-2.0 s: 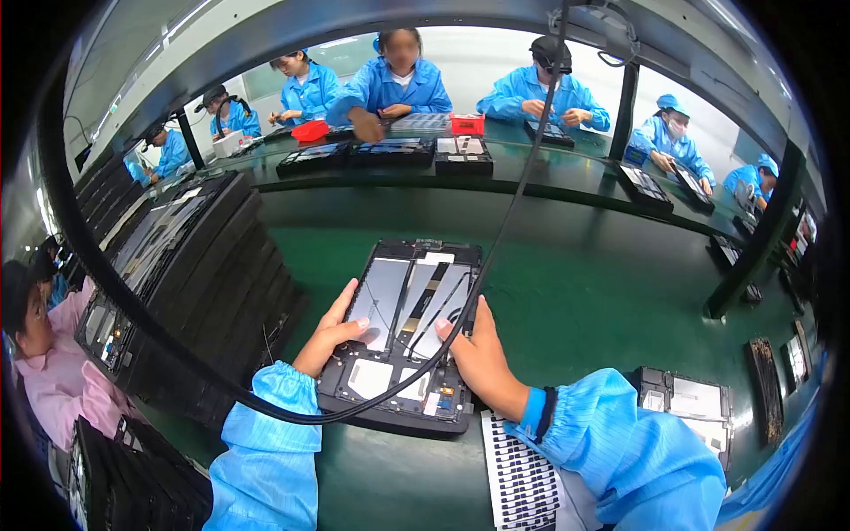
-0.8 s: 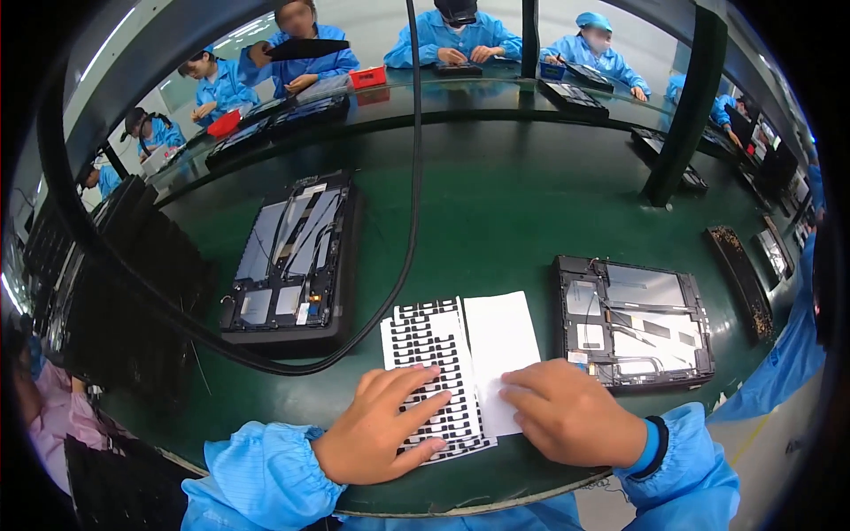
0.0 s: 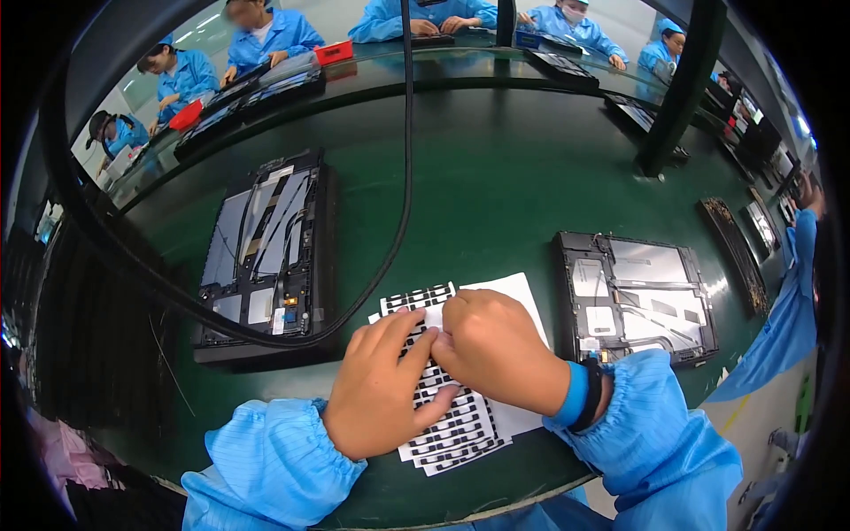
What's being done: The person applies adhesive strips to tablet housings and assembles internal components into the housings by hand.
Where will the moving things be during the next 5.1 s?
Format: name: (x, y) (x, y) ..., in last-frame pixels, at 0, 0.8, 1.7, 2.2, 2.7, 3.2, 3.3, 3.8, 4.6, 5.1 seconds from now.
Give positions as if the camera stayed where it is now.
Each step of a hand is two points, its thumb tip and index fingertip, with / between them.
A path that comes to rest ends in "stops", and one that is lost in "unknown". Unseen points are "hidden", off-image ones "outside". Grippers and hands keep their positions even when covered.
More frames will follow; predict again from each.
sheet of black adhesive strips: (445, 385) (448, 415) (513, 360) (508, 333) (508, 333) (508, 333) (508, 333) (508, 333) (510, 379) (516, 361)
left hand: (448, 391)/(433, 336) (449, 390)/(454, 333) (566, 402)/(590, 353) (599, 407)/(615, 387) (604, 414)/(616, 394) (617, 413)/(623, 394) (614, 412)/(620, 393) (618, 429)/(623, 403) (507, 379)/(509, 326) (484, 379)/(504, 319)
right hand: (446, 337)/(456, 332) (633, 370)/(636, 367) (696, 329)/(700, 326) (661, 376)/(665, 374) (661, 378)/(664, 373) (664, 392)/(670, 373) (656, 391)/(662, 374) (650, 394)/(650, 374) (527, 329)/(538, 326) (499, 461)/(513, 446)

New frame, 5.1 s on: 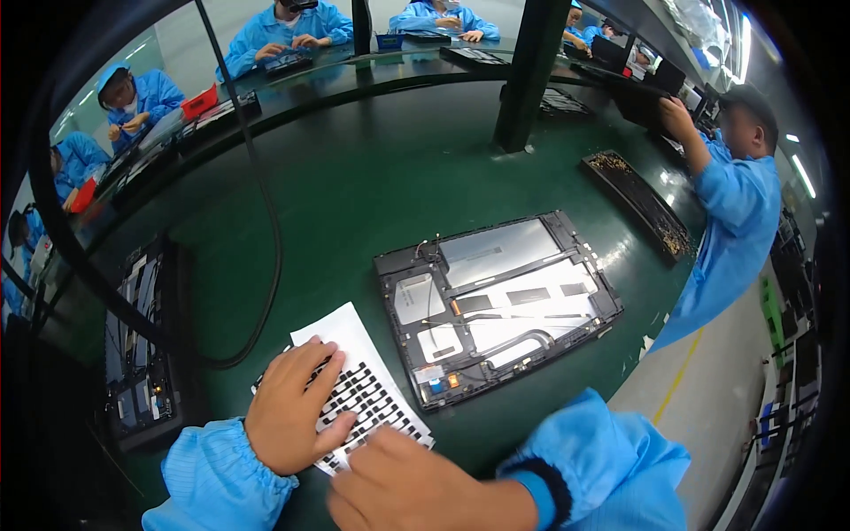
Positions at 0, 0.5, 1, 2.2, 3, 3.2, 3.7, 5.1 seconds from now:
black tablet housing with silver panels: (497, 305) (497, 305) (505, 289) (506, 291) (495, 297) (487, 295) (418, 252) (139, 349)
sheet of black adhesive strips: (359, 398) (355, 419) stops
left hand: (341, 419)/(337, 358) (503, 418)/(536, 367) (538, 390)/(556, 360) (572, 389)/(582, 356) (437, 413)/(473, 356) (402, 376)/(337, 301) (296, 348)/(265, 299) (99, 371)/(109, 345)
right hand: (341, 506)/(347, 492) (633, 316)/(632, 311) (600, 346)/(601, 341) (595, 352)/(597, 336) (620, 323)/(622, 306) (607, 294)/(607, 283) (579, 194)/(566, 187) (166, 285)/(165, 262)

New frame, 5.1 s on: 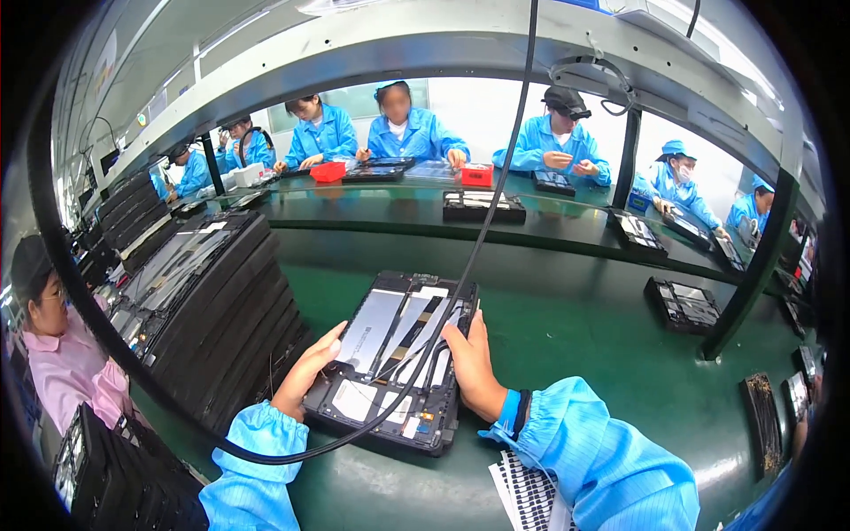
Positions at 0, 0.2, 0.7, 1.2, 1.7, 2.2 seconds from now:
sheet of black adhesive strips: (551, 502) (551, 502) (551, 502) (589, 508) (588, 506) (603, 506)
stack of black adhesive strip sheets: (518, 494) (518, 494) (518, 494) (510, 495) (503, 483) (510, 488)
blank white backing sheet: (587, 443) (587, 443) (587, 443) (587, 443) (587, 443) (562, 469)
left hand: (340, 340)/(349, 324) (344, 331)/(350, 314) (285, 355)/(286, 339) (537, 515)/(554, 461) (521, 486)/(539, 449) (523, 482)/(545, 449)
right hand: (448, 325)/(454, 307) (449, 308)/(455, 291) (514, 304)/(519, 289) outside/(578, 522) outside/(586, 516) (579, 451)/(579, 419)

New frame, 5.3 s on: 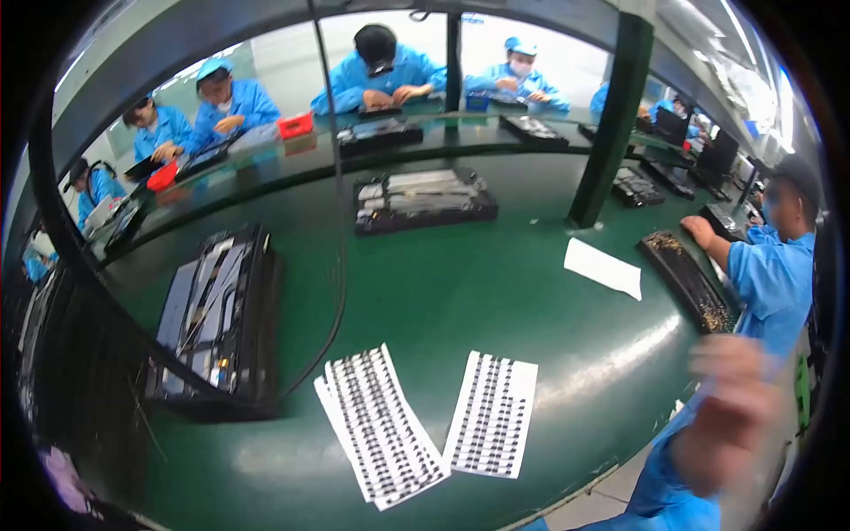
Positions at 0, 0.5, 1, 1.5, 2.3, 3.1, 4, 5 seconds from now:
black tablet housing with silver panels: (422, 196) (422, 196) (385, 200) (394, 159) (537, 366) (543, 351) (540, 358) (548, 357)
sheet of black adhesive strips: (491, 414) (435, 406) (419, 410) (419, 410) (421, 421) (426, 423) (405, 410) (405, 410)
stack of black adhesive strip sheets: (379, 425) (369, 437) (367, 408) (367, 408) (337, 429) (344, 432) (331, 402) (331, 402)
left hand: outside/(201, 520) (378, 479)/(387, 443) (341, 228)/(315, 225) (341, 200)/(302, 179) (422, 491)/(433, 448) (419, 453)/(426, 413) (493, 483)/(512, 465) (531, 470)/(545, 450)
right hand: (597, 448)/(611, 385) (466, 451)/(457, 406) (449, 212)/(462, 218) (481, 165)/(484, 168) (633, 336)/(632, 328) (442, 400)/(447, 387) (575, 424)/(578, 422) (591, 416)/(599, 410)

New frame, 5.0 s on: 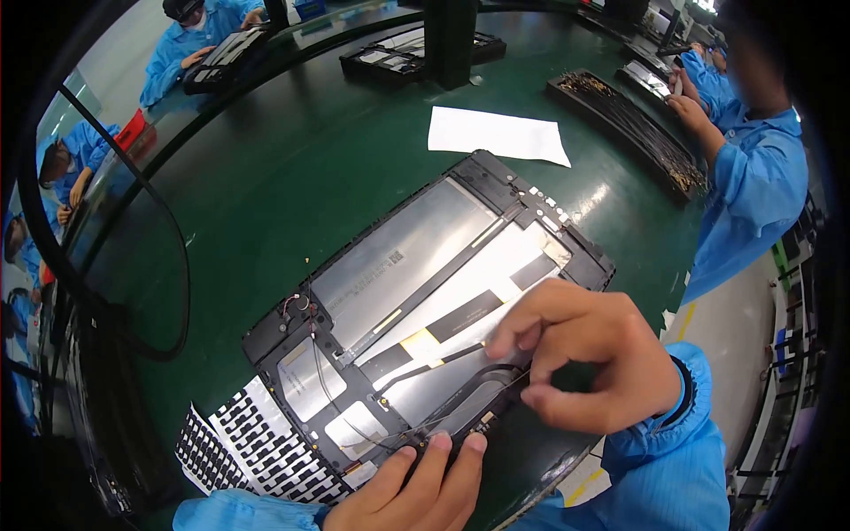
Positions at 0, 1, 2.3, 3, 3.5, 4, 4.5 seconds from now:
black tablet housing with silver panels: (425, 325) (412, 326) (414, 324) (433, 294) (443, 283) (447, 282) (464, 262)
sheet of black adhesive strips: (272, 445) (272, 445) (274, 462) (312, 473) stops
stack of black adhesive strip sheets: (206, 458) (206, 458) (222, 453) (297, 477) stops
left hand: (454, 496)/(468, 465) (475, 485)/(481, 457) (298, 474)/(279, 433) (498, 444)/(530, 398) (505, 445)/(531, 405) (531, 419)/(553, 371) (559, 417)/(575, 368)
right hand: (532, 400)/(544, 391) (533, 436)/(515, 414) (300, 480)/(295, 465) (588, 323)/(588, 322) (585, 342)/(588, 339) (597, 332)/(605, 319) (602, 332)/(599, 315)

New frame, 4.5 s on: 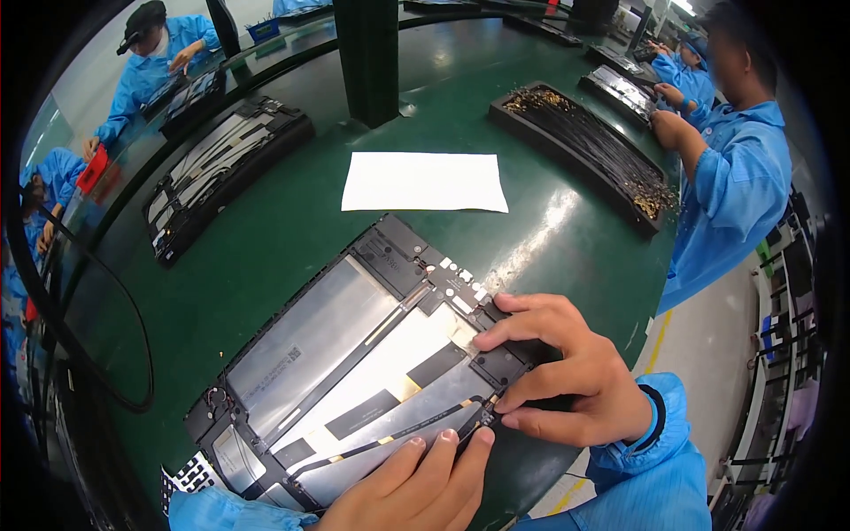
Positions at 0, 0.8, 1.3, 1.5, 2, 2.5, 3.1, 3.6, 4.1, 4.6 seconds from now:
black tablet housing with silver panels: (356, 369) (368, 414) (348, 393) (253, 408) (79, 460) (89, 464) (87, 481) stops
black tablet housing with silver panels: (226, 173) (226, 173) (226, 173) (226, 173) (226, 173) (226, 173) (226, 173) (126, 278) (113, 253) (373, 316)
stack of black adhesive strip sheets: (265, 509) (265, 509) (265, 509) (265, 509) (265, 509) (265, 509) (265, 509) (265, 509) (265, 509) (248, 498)
left hand: (457, 504)/(473, 465) (344, 465)/(364, 422) (276, 356)/(261, 317) (158, 392)/(169, 348) unknown
right hand: (516, 421)/(509, 410) (529, 445)/(533, 435) (440, 503)/(466, 436) (382, 511)/(427, 393) (110, 479)/(83, 412) (108, 494)/(86, 432) (113, 442)/(116, 392) (193, 203)/(216, 199) (141, 176)/(164, 165) (471, 247)/(454, 237)

